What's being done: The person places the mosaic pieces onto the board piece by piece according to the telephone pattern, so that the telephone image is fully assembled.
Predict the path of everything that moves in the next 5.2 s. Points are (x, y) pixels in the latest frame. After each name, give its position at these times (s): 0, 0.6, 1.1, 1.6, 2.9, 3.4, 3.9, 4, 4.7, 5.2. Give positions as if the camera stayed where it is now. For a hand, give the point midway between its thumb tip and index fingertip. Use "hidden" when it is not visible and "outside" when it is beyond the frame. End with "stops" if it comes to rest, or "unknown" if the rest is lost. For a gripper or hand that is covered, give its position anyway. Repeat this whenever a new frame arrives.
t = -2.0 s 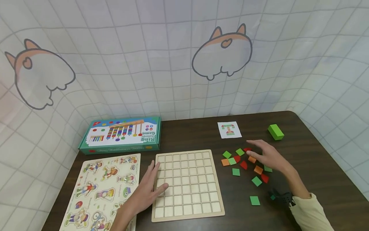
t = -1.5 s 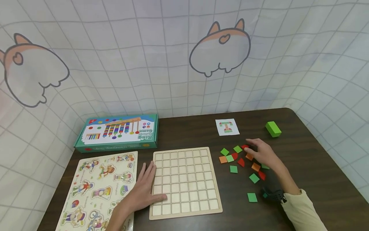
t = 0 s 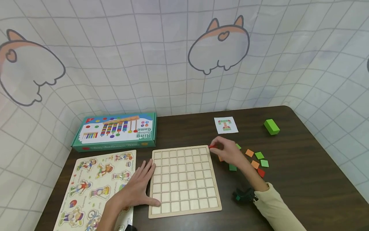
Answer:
red quarter-circle tile: (211, 147) (195, 157) stops
red quarter-circle tile: (240, 160) (240, 160) (240, 160) (240, 160) (240, 160) (240, 161) (241, 160) (241, 159) (194, 152) (163, 160)
right hand: (211, 147) (195, 157) (195, 158) (197, 160) (236, 157) (236, 160) (237, 159) (238, 159) (193, 151) (164, 159)

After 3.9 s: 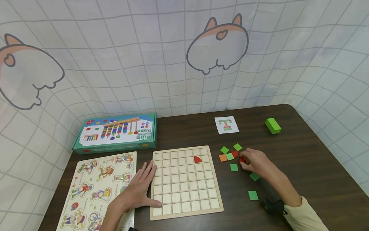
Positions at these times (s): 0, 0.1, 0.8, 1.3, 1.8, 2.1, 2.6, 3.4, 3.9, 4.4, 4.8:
red quarter-circle tile: (242, 160) (242, 159) (194, 152) (164, 161) (165, 164) stops
right hand: (238, 159) (239, 158) (193, 152) (165, 160) (167, 161) (167, 161) (187, 162) (245, 151) (259, 148) (259, 149) (244, 147)

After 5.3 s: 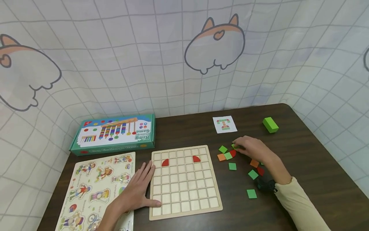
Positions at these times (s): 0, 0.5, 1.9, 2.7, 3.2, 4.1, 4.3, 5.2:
lime green square tile: (234, 146) (187, 150) (172, 160) stops
lime green square tile: (223, 150) (223, 150) (223, 150) (223, 150) (221, 149) (181, 160) stops
right hand: (233, 147) (188, 150) (170, 165) (220, 147) (220, 151) (180, 161) (180, 161) (240, 157)

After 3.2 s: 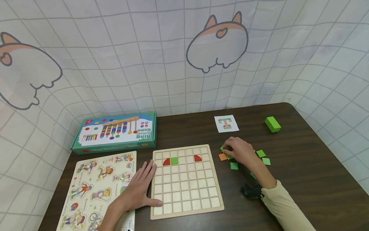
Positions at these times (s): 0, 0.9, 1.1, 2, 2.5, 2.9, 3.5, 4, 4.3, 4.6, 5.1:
lime green square tile: (223, 148) (182, 160) stops
lime green square tile: (261, 153) (261, 153) (261, 153) (261, 153) (261, 153) (259, 153) (259, 151) (231, 147) (192, 157) stops
right hand: (221, 150) (182, 160) (182, 160) (242, 157) (258, 154) (258, 156) (257, 154) (231, 150) (195, 158) (190, 160) (199, 155)

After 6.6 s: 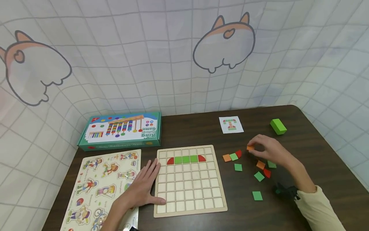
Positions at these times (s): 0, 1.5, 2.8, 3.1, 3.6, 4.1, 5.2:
orange square tile: (250, 148) (186, 167) stops
orange square tile: (227, 158) (227, 158) (227, 158) (226, 158) (226, 158) (222, 156) (187, 175)
right hand: (244, 150) (185, 168) (187, 167) (208, 159) (225, 158) (221, 159) (187, 176)

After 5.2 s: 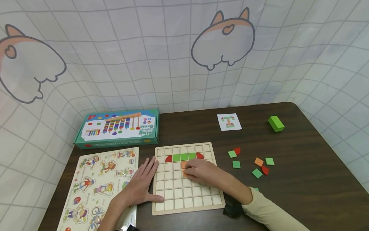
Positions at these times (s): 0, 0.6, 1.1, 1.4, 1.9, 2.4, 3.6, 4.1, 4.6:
orange square tile: (259, 162) (259, 162) (259, 162) (259, 163) (257, 161) (254, 154) (193, 175) (185, 181) (186, 183)
red quarter-circle tile: (265, 170) (265, 170) (265, 170) (265, 170) (264, 170) (260, 162) stops
right hand: (185, 174) (192, 170) (241, 157) (252, 155) (253, 159) (252, 155) (192, 175) (184, 179) (186, 182)

